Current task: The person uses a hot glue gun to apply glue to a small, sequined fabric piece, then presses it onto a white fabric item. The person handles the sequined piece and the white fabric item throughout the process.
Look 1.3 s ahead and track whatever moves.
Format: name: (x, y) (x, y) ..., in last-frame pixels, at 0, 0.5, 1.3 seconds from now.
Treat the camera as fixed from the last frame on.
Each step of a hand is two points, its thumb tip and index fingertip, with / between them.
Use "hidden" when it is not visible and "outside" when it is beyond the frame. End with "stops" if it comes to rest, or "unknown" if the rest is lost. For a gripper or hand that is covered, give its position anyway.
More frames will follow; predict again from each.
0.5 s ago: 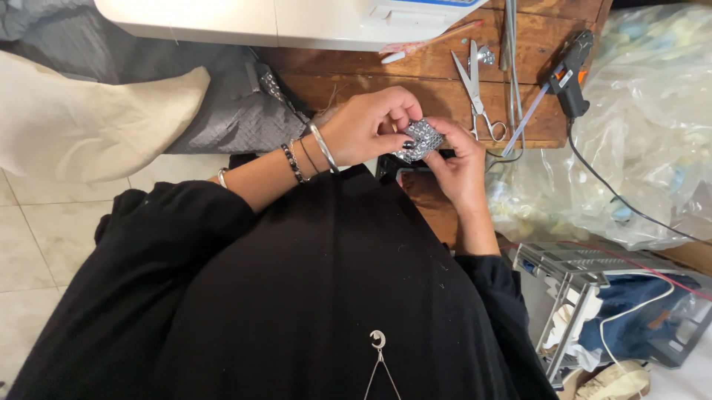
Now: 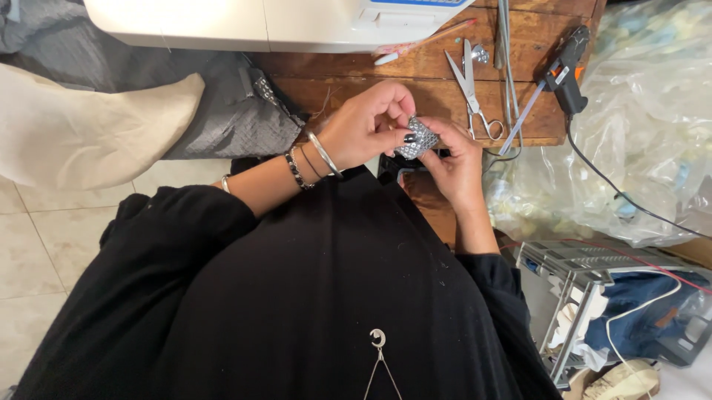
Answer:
small silver sequined fabric piece: (417, 139) (414, 137) (427, 151)
right hand: (408, 147)/(420, 123) (405, 149)/(420, 115) (423, 145)/(450, 138)

